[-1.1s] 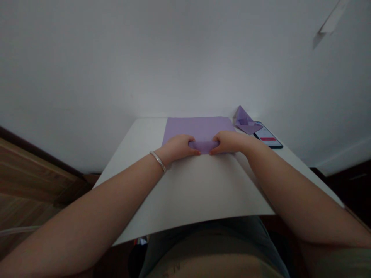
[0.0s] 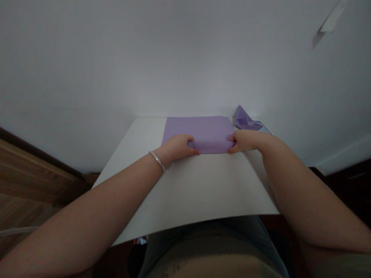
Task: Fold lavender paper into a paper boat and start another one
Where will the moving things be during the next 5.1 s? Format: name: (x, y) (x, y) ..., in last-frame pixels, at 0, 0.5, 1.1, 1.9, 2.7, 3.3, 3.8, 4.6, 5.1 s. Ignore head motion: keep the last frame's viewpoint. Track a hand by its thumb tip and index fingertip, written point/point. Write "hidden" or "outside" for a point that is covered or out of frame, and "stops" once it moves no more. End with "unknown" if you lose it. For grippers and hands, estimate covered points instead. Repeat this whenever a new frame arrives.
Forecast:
partly folded lavender paper sheet: (202, 145) (201, 145) (200, 145) (201, 145) (203, 146) (204, 147) (205, 146) (203, 143) (204, 134)
left hand: (199, 153)/(193, 147) (198, 153)/(193, 144) (200, 153)/(194, 146) (200, 152)/(192, 142) (190, 154)/(188, 144) (180, 156)/(182, 148) (185, 156)/(185, 147) (196, 151)/(186, 143) (194, 139)/(192, 136)
right hand: (229, 152)/(231, 149) (239, 152)/(243, 154) (202, 152)/(206, 151) (200, 154)/(211, 151) (221, 154)/(230, 153) (234, 156)/(239, 153) (224, 153)/(234, 152) (208, 151)/(217, 140) (215, 135)/(214, 134)

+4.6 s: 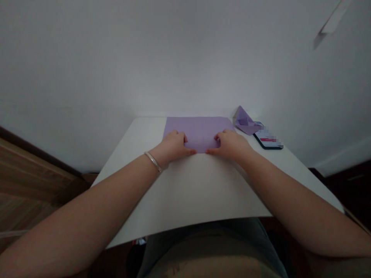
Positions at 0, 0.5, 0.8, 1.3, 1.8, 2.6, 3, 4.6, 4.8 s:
partly folded lavender paper sheet: (202, 144) (203, 135) (203, 138) (203, 139) (203, 139) (198, 138) (198, 140) stops
left hand: (195, 152)/(185, 143) (193, 139)/(191, 136) (194, 146)/(194, 138) (193, 145)/(191, 142) (189, 143)/(189, 143) (191, 143)/(192, 137) (194, 154)/(196, 145) unknown
right hand: (206, 151)/(216, 141) (214, 136)/(213, 135) (220, 140)/(214, 140) (221, 137)/(215, 136) (224, 139)/(214, 137) (204, 157)/(198, 149) (200, 155)/(195, 156) (204, 154)/(196, 159) (205, 156)/(199, 160)

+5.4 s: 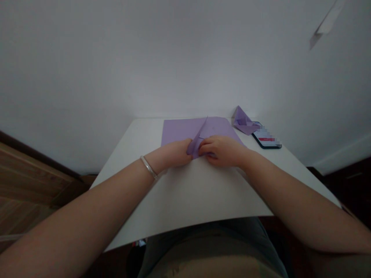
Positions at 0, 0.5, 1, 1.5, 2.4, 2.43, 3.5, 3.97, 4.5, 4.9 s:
partly folded lavender paper sheet: (197, 142) (199, 139) (199, 137) (199, 131) (199, 136) (198, 136) (196, 138) (198, 140) stops
left hand: (193, 156)/(195, 149) (196, 153)/(193, 150) (197, 151)/(194, 149) (190, 146)/(190, 125) (197, 148)/(209, 143) (197, 148)/(209, 143) (198, 149)/(195, 150) (199, 151)/(197, 153) (198, 151)/(196, 148) (199, 151)/(200, 146)
right hand: (209, 156)/(201, 157) (205, 153)/(200, 154) (201, 151)/(202, 151) (206, 137)/(205, 137) (206, 137)/(203, 131) (206, 137)/(203, 132) (207, 149)/(205, 148) (207, 150)/(207, 150) (204, 149)/(208, 151) (199, 151)/(207, 150)

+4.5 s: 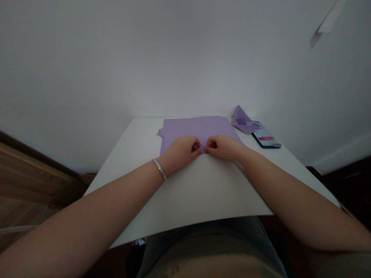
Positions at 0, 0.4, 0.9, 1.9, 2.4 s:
left hand: (200, 151)/(198, 148) (201, 151)/(202, 146) (195, 153)/(203, 154) (197, 153)/(203, 155) (201, 152)/(203, 147)
right hand: (207, 150)/(210, 151) (202, 151)/(209, 150) (211, 152)/(216, 149) (214, 149)/(218, 148) (204, 151)/(207, 151)

